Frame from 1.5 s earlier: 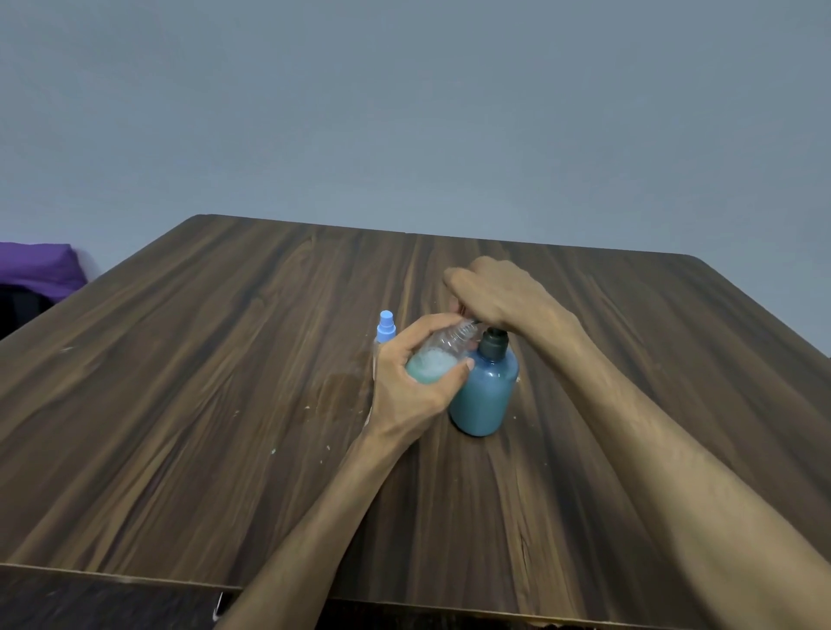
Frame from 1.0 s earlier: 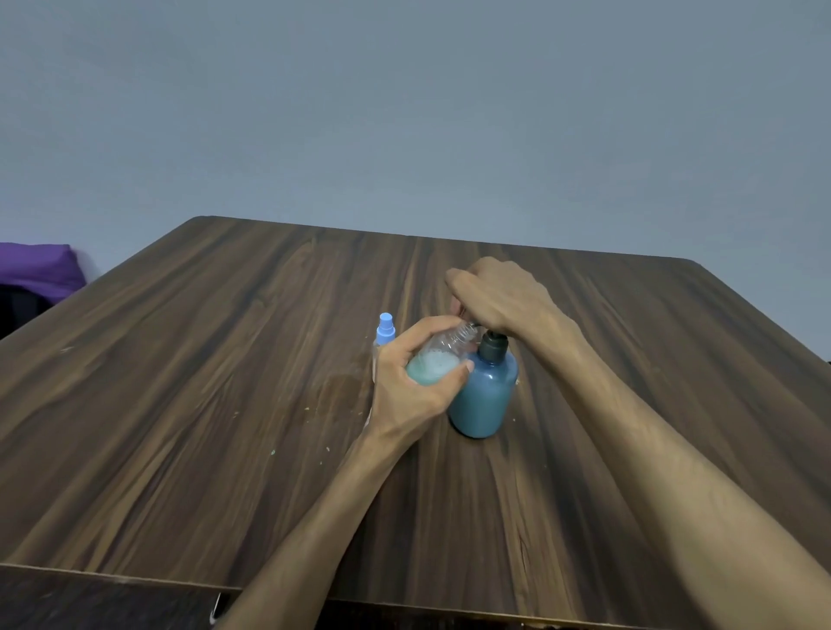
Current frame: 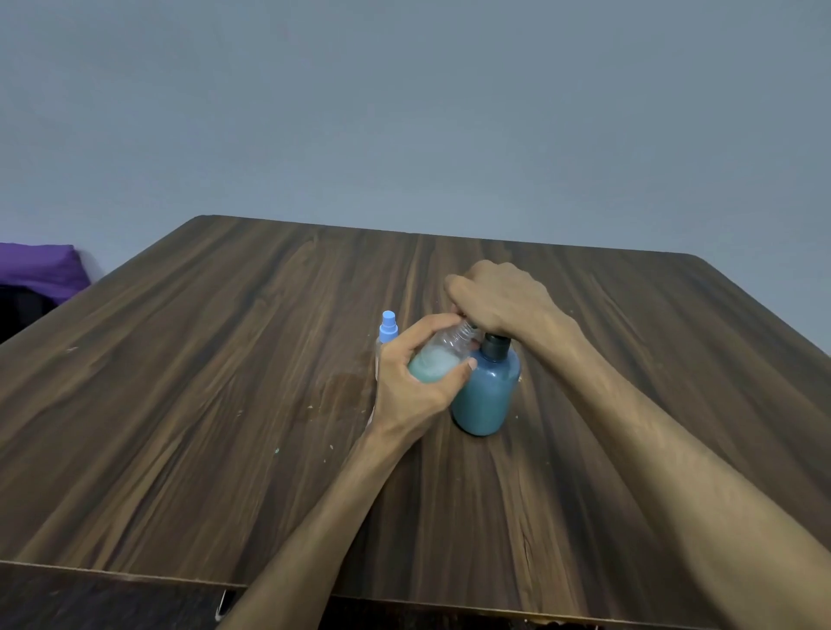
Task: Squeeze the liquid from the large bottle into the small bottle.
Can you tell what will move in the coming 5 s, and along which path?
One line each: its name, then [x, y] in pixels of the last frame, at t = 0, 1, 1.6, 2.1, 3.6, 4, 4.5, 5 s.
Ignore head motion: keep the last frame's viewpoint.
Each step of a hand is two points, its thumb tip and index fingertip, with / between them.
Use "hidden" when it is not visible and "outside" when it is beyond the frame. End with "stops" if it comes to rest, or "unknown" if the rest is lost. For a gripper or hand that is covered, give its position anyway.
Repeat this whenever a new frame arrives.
right hand: [455, 287]/[456, 311] [458, 287]/[461, 308] [457, 289]/[459, 306] [457, 294]/[456, 309] [461, 294]/[452, 309] [464, 280]/[454, 296] [465, 283]/[459, 298] [463, 279]/[449, 295]

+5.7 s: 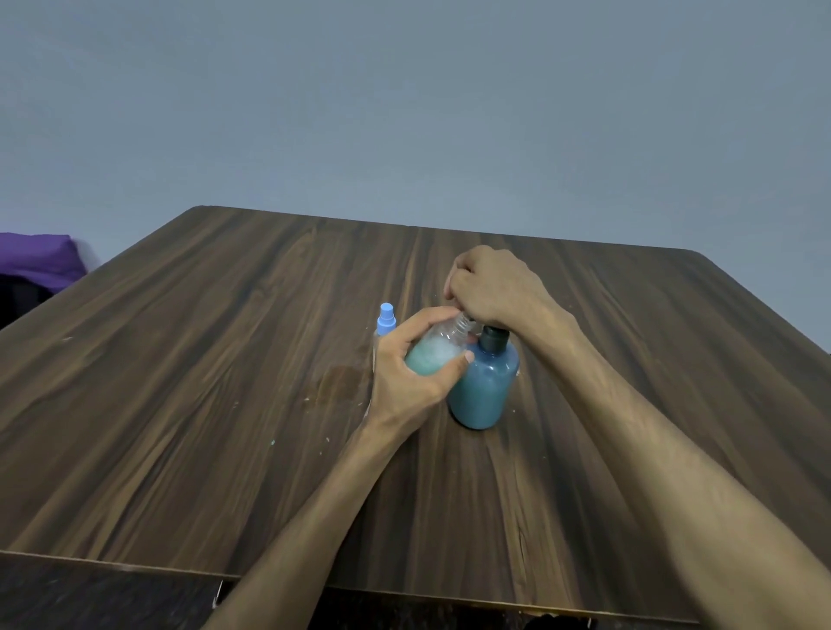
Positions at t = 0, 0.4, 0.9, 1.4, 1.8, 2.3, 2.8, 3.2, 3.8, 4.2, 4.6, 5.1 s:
right hand: [464, 278]/[447, 296] [470, 275]/[465, 295] [471, 275]/[468, 294] [469, 274]/[467, 295] [471, 276]/[472, 294] [473, 270]/[475, 291] [471, 276]/[475, 295] [468, 278]/[472, 298] [474, 270]/[474, 288] [473, 274]/[476, 292] [474, 273]/[478, 287] [471, 278]/[472, 296]

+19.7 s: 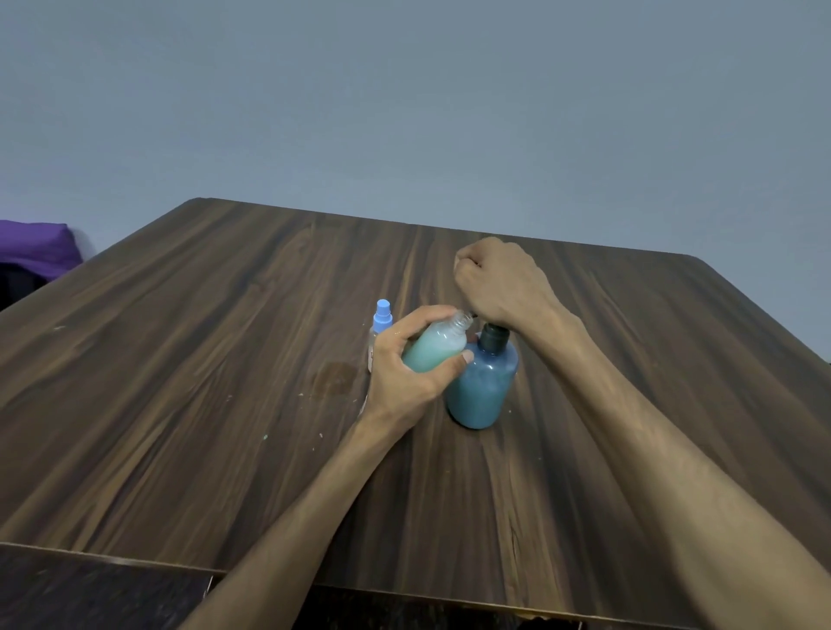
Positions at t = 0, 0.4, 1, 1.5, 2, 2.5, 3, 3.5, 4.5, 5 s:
right hand: [473, 267]/[476, 288] [470, 268]/[472, 291] [477, 263]/[482, 282] [473, 269]/[475, 289] [472, 270]/[479, 287] [473, 276]/[477, 293] [471, 264]/[471, 285] [472, 273]/[476, 291] [469, 275]/[464, 296] [469, 274]/[459, 295]

